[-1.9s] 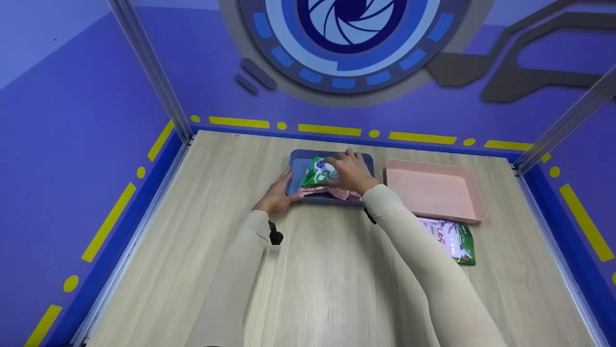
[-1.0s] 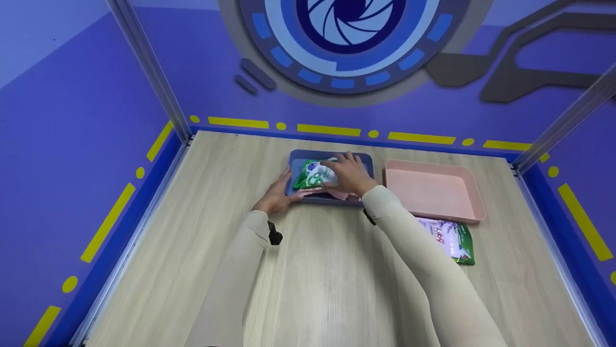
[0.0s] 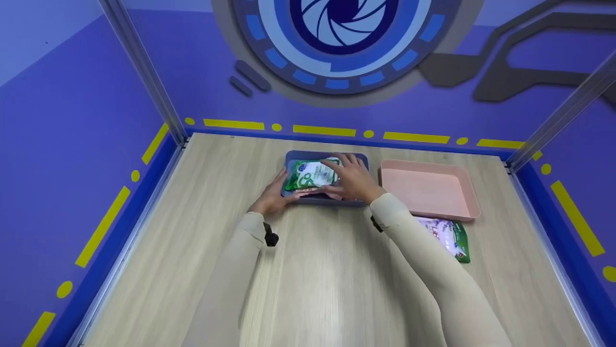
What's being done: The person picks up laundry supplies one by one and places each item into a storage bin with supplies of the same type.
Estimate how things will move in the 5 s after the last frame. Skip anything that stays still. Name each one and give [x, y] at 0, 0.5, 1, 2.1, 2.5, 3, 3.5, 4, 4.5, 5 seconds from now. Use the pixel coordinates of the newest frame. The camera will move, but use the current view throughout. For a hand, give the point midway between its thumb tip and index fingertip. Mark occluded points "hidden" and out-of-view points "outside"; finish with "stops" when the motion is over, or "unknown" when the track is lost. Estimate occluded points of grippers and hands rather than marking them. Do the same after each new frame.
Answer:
left hand: [297, 186] [297, 186] [297, 187] [297, 186] [299, 185] [312, 181] [341, 185] [372, 186] [386, 194] [391, 197]
right hand: [325, 179] [339, 185] [350, 192] [372, 201] [383, 207] [398, 217] [407, 226] [415, 234] [420, 239] [422, 243]

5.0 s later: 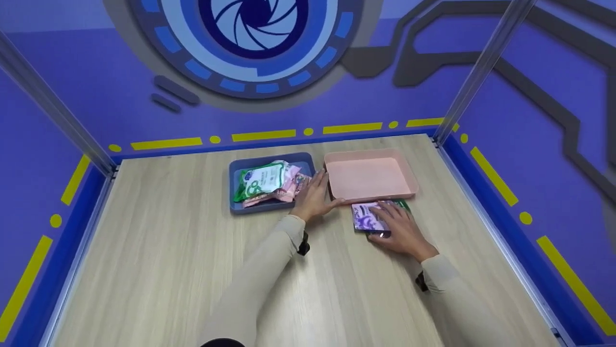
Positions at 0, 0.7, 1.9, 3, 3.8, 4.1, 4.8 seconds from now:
right hand: [373, 226] [376, 228] [380, 231] [381, 231] [381, 231] [382, 229] [386, 228]

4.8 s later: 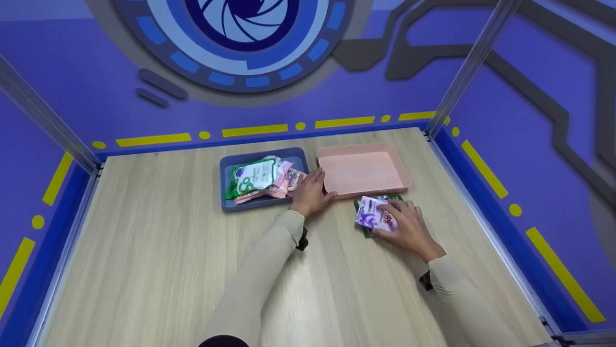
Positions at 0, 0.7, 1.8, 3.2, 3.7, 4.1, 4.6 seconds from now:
purple detergent pouch: [377, 215] [379, 212] [381, 198] [372, 182] [368, 179] [365, 175] [363, 171]
right hand: [379, 223] [381, 219] [382, 206] [374, 191] [370, 186] [368, 183] [366, 179]

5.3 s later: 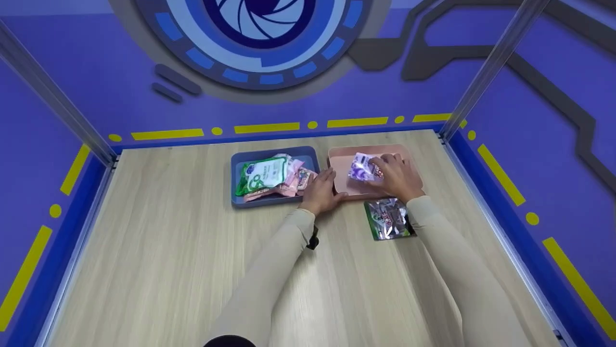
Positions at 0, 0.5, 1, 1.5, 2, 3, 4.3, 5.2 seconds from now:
right hand: [372, 176] [368, 173] [367, 172] [364, 174] [360, 177] [358, 179] [355, 178] [366, 190]

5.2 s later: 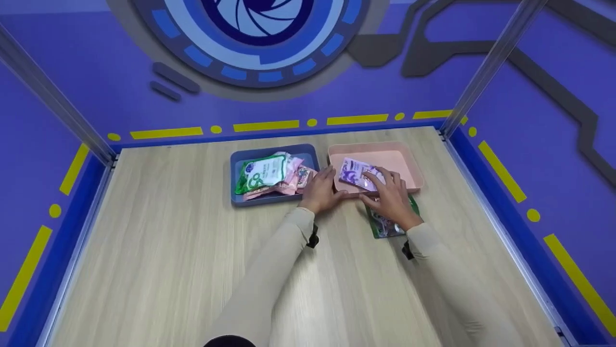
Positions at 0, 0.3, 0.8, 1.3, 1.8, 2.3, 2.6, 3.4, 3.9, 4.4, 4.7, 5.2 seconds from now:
right hand: [366, 188] [370, 194] [376, 200] [378, 204] [379, 207] [380, 211] [381, 214] [382, 218] [383, 223] stops

